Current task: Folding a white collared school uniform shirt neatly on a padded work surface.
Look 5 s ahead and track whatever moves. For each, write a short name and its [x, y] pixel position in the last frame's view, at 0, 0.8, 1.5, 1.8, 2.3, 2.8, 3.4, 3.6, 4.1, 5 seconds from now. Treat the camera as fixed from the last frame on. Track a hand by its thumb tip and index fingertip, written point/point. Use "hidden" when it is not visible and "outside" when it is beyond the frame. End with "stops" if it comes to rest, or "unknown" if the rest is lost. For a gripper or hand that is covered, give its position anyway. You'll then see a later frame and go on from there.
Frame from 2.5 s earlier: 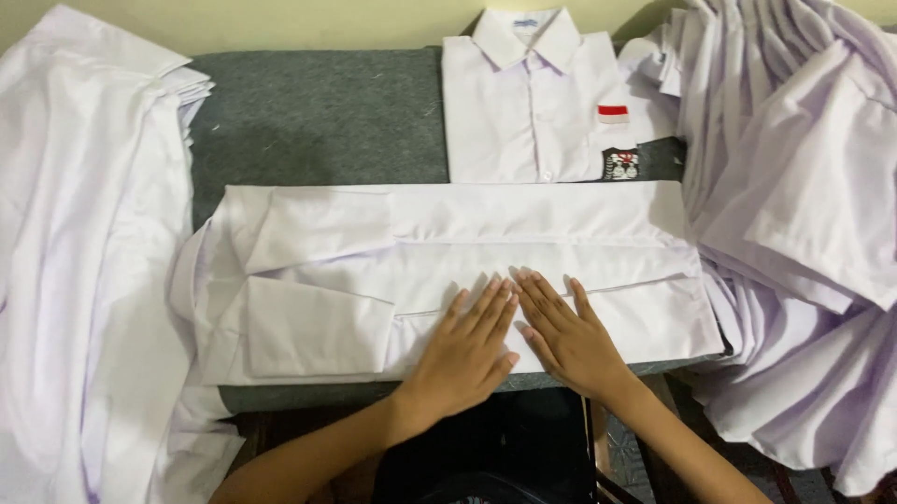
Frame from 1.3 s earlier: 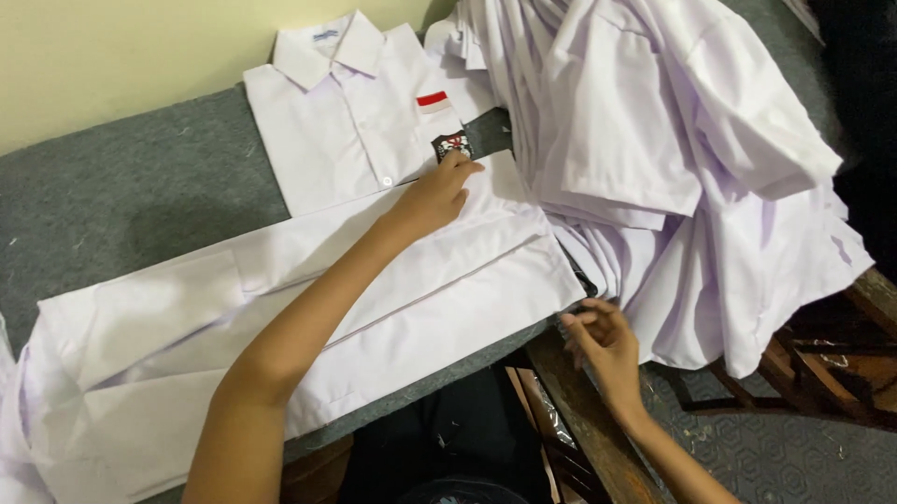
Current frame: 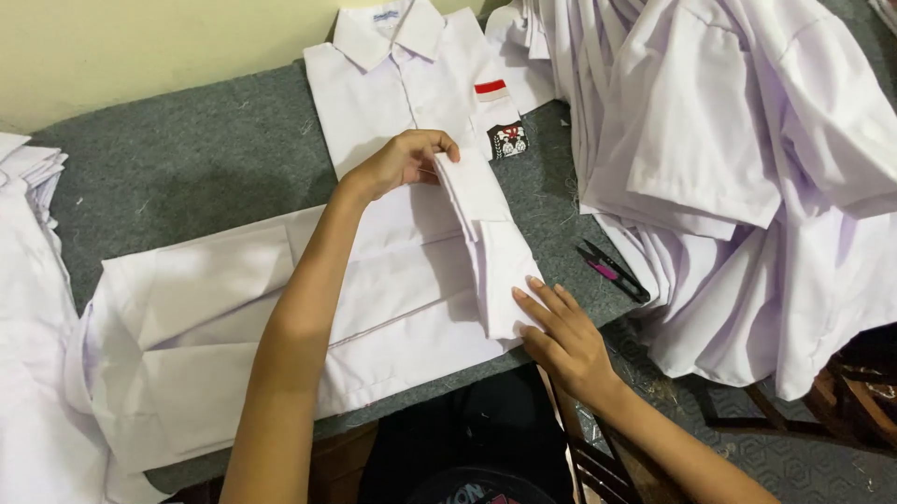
white collared school uniform shirt: [334, 305] [320, 314] [313, 316] stops
left hand: [435, 154]/[453, 157] [477, 166]/[451, 192] [481, 178]/[481, 166] [483, 177]/[483, 167] [473, 171]/[474, 169] [459, 176]/[462, 170] [437, 184]/[440, 172] [433, 186]/[437, 177] [472, 167]/[479, 160] [522, 211]/[506, 179]
right hand: [519, 330]/[517, 329] [540, 325]/[520, 299] [533, 322]/[498, 299] [523, 325]/[488, 298] [535, 335]/[486, 307] [513, 341]/[478, 325] [502, 346]/[478, 326] [499, 349]/[478, 326] [491, 347]/[471, 318] [488, 345]/[473, 315]

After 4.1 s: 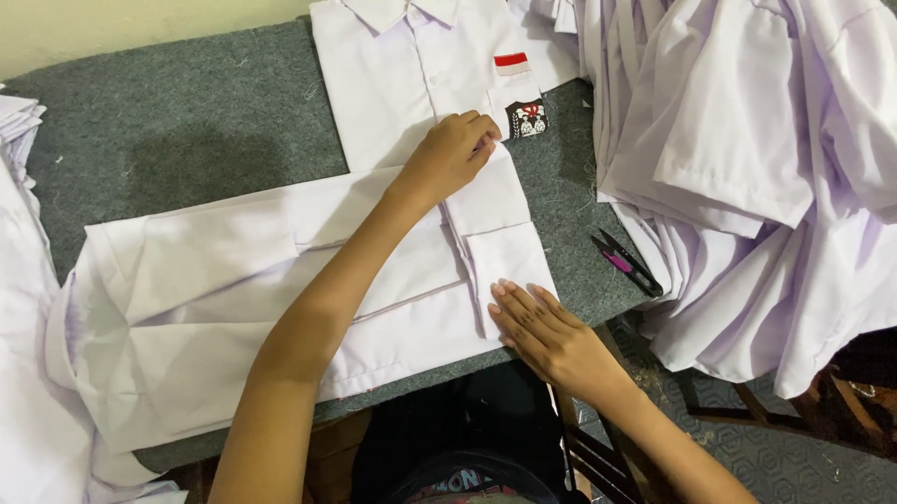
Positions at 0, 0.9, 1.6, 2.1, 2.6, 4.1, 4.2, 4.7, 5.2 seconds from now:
left hand: [488, 146]/[496, 139] [540, 196]/[523, 161] [520, 219]/[507, 173] [517, 220]/[507, 175] [514, 217]/[509, 173] [515, 221]/[508, 174] [515, 222]/[508, 175] [515, 223]/[483, 171] [516, 221]/[483, 170]
right hand: [502, 336]/[484, 307] [498, 335]/[484, 303] [528, 276]/[534, 265] [574, 207]/[579, 216] [512, 312]/[502, 271] [520, 354]/[509, 343] [524, 346]/[520, 339] [505, 143]/[504, 138] [500, 142]/[504, 139]

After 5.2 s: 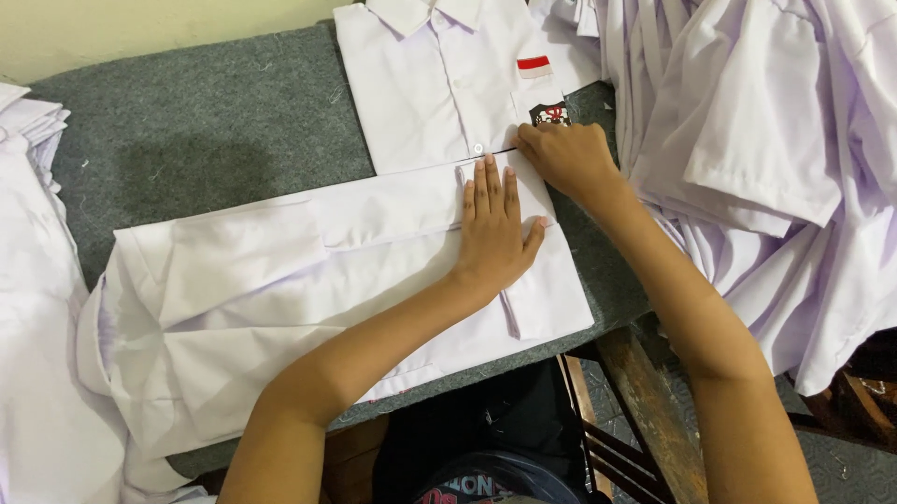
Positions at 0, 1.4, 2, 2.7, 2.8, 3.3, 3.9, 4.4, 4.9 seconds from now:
white collared school uniform shirt: [343, 291] [346, 297] [342, 290] [338, 292] [340, 293] [343, 291] [346, 298] [422, 291] [415, 296]
left hand: [543, 221]/[509, 171] [532, 211]/[512, 170] [534, 220]/[511, 170] [531, 219]/[507, 171] [528, 223]/[507, 171] [528, 222]/[507, 172] [557, 244]/[526, 197] [627, 240]/[603, 181] [523, 213]/[524, 160]
right hand: [525, 143]/[527, 141] [523, 203]/[517, 174] [501, 302]/[533, 237] [572, 265]/[547, 240] [528, 224]/[525, 189] [539, 180]/[533, 153] [540, 212]/[553, 224] [613, 185]/[606, 190] [539, 237]/[507, 180]

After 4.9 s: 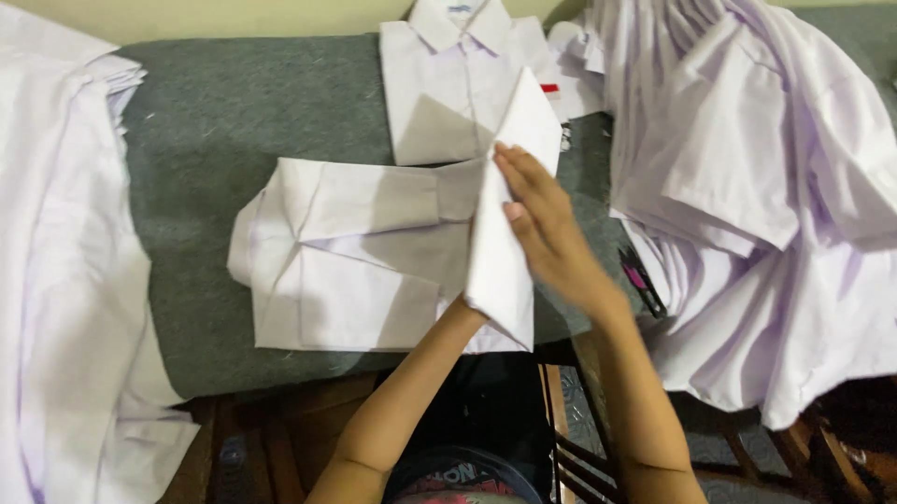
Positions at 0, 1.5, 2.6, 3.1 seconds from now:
white collared school uniform shirt: [406, 249] [337, 249] [338, 255] [342, 254]
left hand: [505, 189]/[516, 156] [223, 302]/[259, 257] [241, 312]/[254, 313] [243, 295]/[252, 303]
right hand: [514, 206]/[495, 158] [247, 243]/[252, 227] [304, 211]/[294, 196] [403, 180]/[422, 192]

